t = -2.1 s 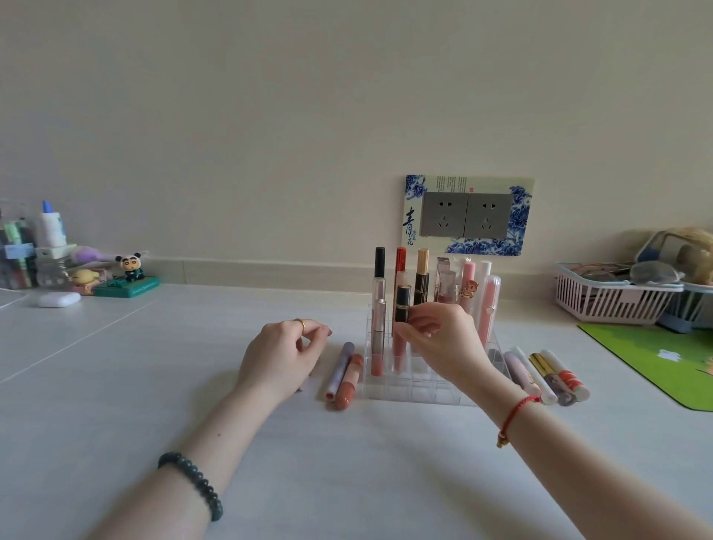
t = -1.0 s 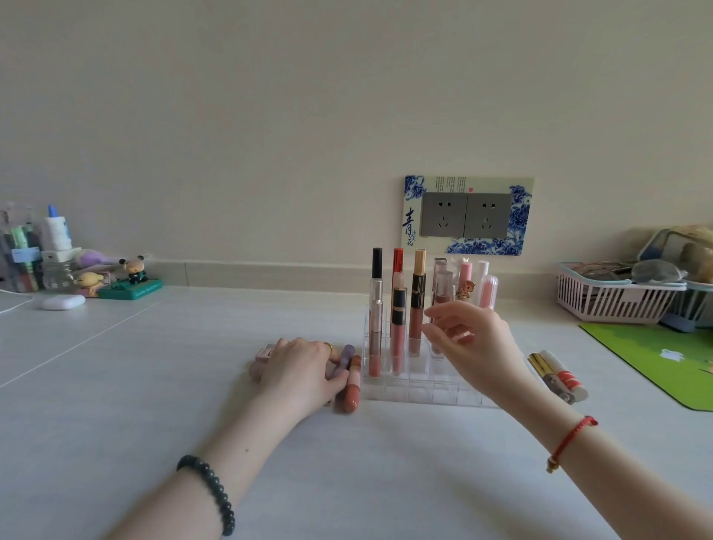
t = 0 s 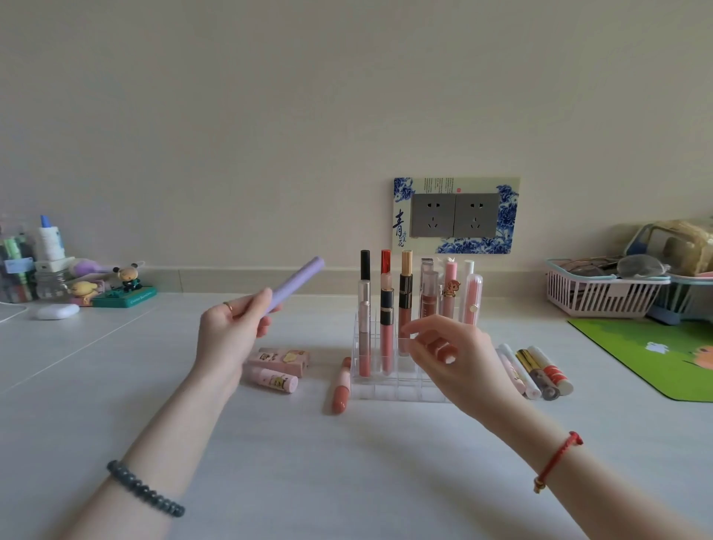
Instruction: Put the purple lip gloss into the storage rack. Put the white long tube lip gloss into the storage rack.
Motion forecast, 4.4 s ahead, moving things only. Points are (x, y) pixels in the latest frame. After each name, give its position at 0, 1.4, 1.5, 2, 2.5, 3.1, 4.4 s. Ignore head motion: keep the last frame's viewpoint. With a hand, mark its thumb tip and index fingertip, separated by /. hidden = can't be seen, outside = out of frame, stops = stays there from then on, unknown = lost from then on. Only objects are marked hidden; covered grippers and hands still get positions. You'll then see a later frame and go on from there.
purple lip gloss: (287, 288) (411, 327) (411, 330) stops
long white lip gloss: (520, 371) (520, 371) (520, 371) (520, 371) (520, 371) (520, 371) (520, 286)
left hand: (268, 290)/(276, 298) (317, 310)/(329, 318) (317, 312)/(330, 320) (319, 315)/(332, 322) (318, 317)/(331, 325) (319, 321)/(331, 333) (324, 321)/(333, 335)
right hand: (407, 342)/(397, 330) (410, 319)/(408, 314) (410, 319)/(408, 315) (405, 322)/(405, 313) (410, 325)/(409, 314) (520, 308)/(515, 303) (534, 236)/(526, 240)

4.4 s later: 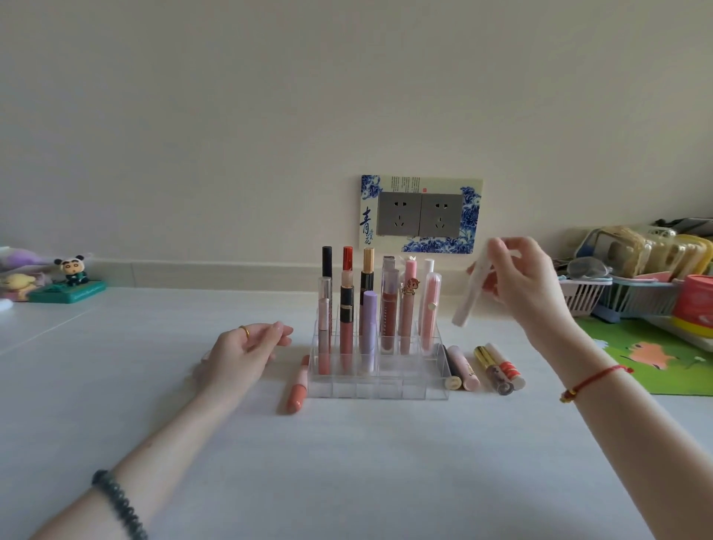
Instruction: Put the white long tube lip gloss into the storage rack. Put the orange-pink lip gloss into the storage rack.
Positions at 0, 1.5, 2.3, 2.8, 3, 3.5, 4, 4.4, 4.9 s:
long white lip gloss: (474, 285) (389, 335) stops
orange-pink lip gloss: (300, 385) (300, 385) (301, 378) (267, 350) (249, 274) (364, 321) (431, 312) (418, 329) (411, 338)
left hand: (281, 318)/(291, 332) (281, 320)/(294, 329) (308, 367)/(301, 363) (257, 333)/(252, 360) (221, 278)/(245, 297) (348, 344)/(353, 331) (300, 325)/(302, 328) (318, 351)/(309, 339) (323, 364)/(310, 343)
right hand: (488, 237)/(482, 240) (384, 323)/(395, 301) (417, 308)/(427, 290) (419, 309)/(425, 294) (401, 314)/(402, 304) (366, 328)/(360, 318) (428, 307)/(431, 302) (413, 323)/(420, 301) (407, 330)/(413, 306)

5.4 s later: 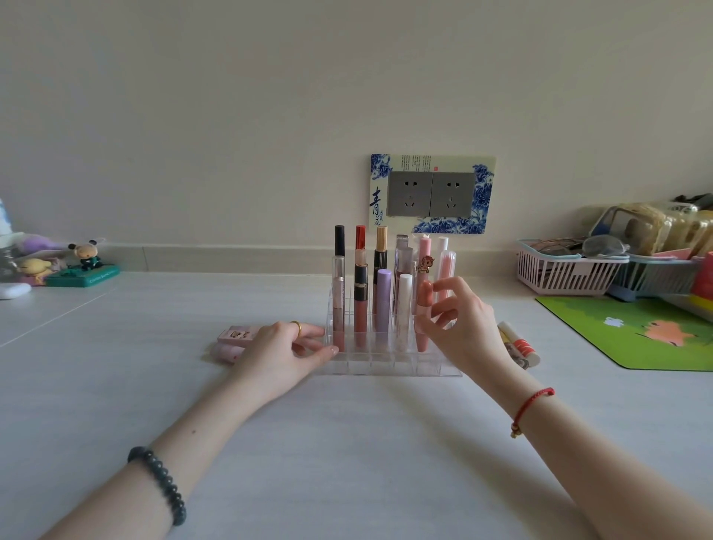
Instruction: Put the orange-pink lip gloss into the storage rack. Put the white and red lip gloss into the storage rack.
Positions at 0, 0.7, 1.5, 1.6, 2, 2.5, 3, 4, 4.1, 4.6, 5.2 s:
white and red lip gloss: (520, 345) (520, 345) (520, 345) (520, 345) (520, 345) (519, 340) (509, 282) (449, 318) (449, 319) (439, 322) (439, 322)
left hand: (337, 339)/(325, 319) (338, 339)/(326, 318) (337, 339)/(326, 319) (338, 340)/(325, 319) (338, 341)/(324, 322) (337, 342)/(325, 323) (338, 342)/(323, 322) (338, 340)/(325, 319) (337, 339)/(324, 319) (317, 310)/(309, 313) (243, 330)/(244, 318)
right hand: (417, 313)/(426, 288) (419, 311)/(428, 289) (418, 316)/(428, 289) (417, 315)/(429, 287) (497, 289)/(501, 281) (502, 324)/(525, 342) (503, 276)/(494, 280) (443, 307)/(447, 316) (443, 306)/(447, 318) (449, 298)/(459, 298) (421, 301)/(422, 313)

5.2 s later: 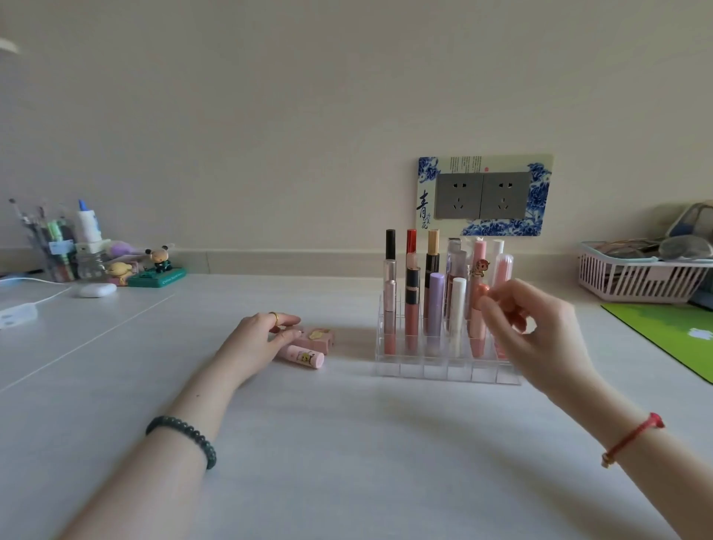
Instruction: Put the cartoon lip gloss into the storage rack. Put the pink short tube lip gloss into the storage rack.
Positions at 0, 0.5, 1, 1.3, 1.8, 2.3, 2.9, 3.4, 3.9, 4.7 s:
square cartoon lip gloss: (306, 340) (305, 341) (305, 340) (304, 339) (361, 317) (383, 305) (386, 319) (388, 340) stops
short pink lip gloss: hidden hidden hidden hidden hidden hidden (316, 308) (316, 308) (316, 308) (332, 296)
left hand: (298, 330)/(298, 319) (294, 336)/(304, 329) (291, 331)/(301, 327) (294, 326)/(302, 322) (336, 312)/(361, 303) (374, 297)/(363, 266) (385, 318)/(386, 296) (387, 333)/(391, 318) (386, 334)/(386, 320) (323, 295)/(325, 279)
right hand: (477, 306)/(479, 318) (413, 369)/(410, 376) (412, 370)/(410, 379) (413, 371)/(410, 378) (403, 330)/(396, 311) (383, 312)/(380, 303) (382, 327)/(384, 314) (382, 336)/(391, 334) (382, 337)/(394, 332) (425, 330)/(420, 334)

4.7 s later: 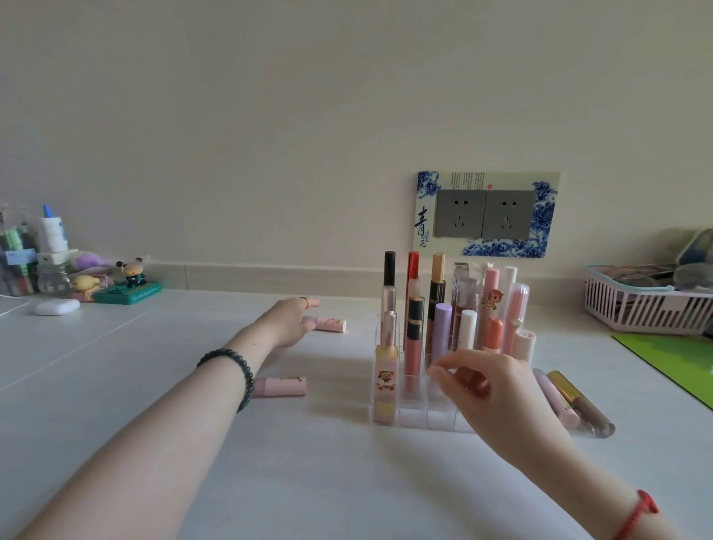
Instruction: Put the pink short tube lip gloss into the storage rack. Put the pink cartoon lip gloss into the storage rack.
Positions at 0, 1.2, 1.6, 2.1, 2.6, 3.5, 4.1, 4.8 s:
short pink lip gloss: (322, 324) (396, 343) (425, 350) (420, 371) (412, 390) stops
round pink lip gloss with yellow cartoon: (276, 386) (276, 386) (276, 386) (276, 386) (276, 386) (272, 387) (270, 388) (393, 399)
left hand: (312, 319)/(315, 300) (393, 324)/(395, 296) (418, 328)/(423, 300) (387, 334)/(393, 323) (391, 346)/(409, 336) (342, 351)/(350, 341) (266, 395)/(270, 377) (373, 384)/(392, 367)
right hand: (430, 372)/(424, 377) (417, 364)/(413, 337) (413, 355)/(412, 341) (412, 364)/(411, 368) (405, 375)/(409, 369) (410, 365)/(416, 368) (438, 360)/(432, 363) (396, 390)/(389, 367)

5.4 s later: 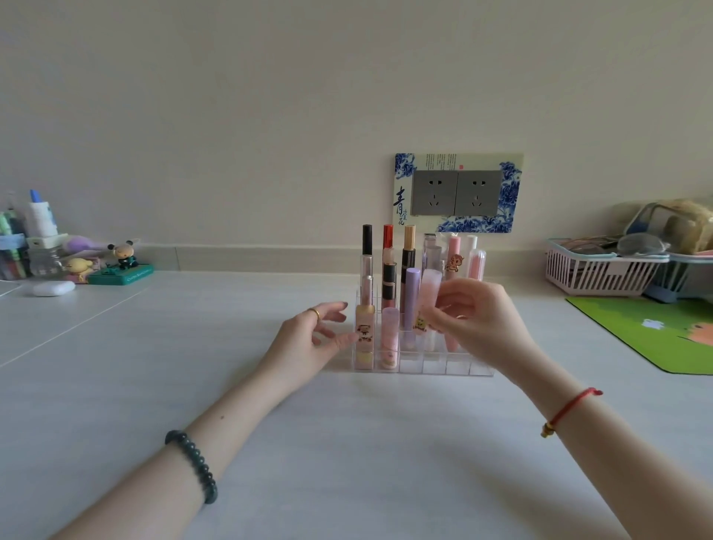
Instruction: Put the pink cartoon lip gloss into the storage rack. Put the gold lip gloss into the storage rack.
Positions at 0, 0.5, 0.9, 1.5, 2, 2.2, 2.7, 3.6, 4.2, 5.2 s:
orange-pink lip gloss: (449, 292) (449, 292) (449, 292) (449, 292) (449, 292) (449, 292) (449, 292) (455, 315) stops
round pink lip gloss with yellow cartoon: (427, 301) (414, 326) (409, 336) stops
left hand: (356, 332)/(350, 300) (365, 351)/(361, 331) (366, 352)/(360, 327) (366, 351)/(362, 328) (367, 352)/(361, 328) (367, 353)/(361, 330) (364, 354)/(362, 332) (364, 353)/(360, 331) (364, 354)/(360, 333) (364, 357)/(365, 339)
right hand: (419, 306)/(419, 300) (407, 320)/(408, 325) (401, 326)/(403, 324) (404, 333)/(407, 322) (404, 323)/(408, 327) (401, 329)/(406, 326) (466, 289)/(450, 262) (461, 286)/(457, 277) (470, 275)/(462, 263) (527, 339)/(539, 347)

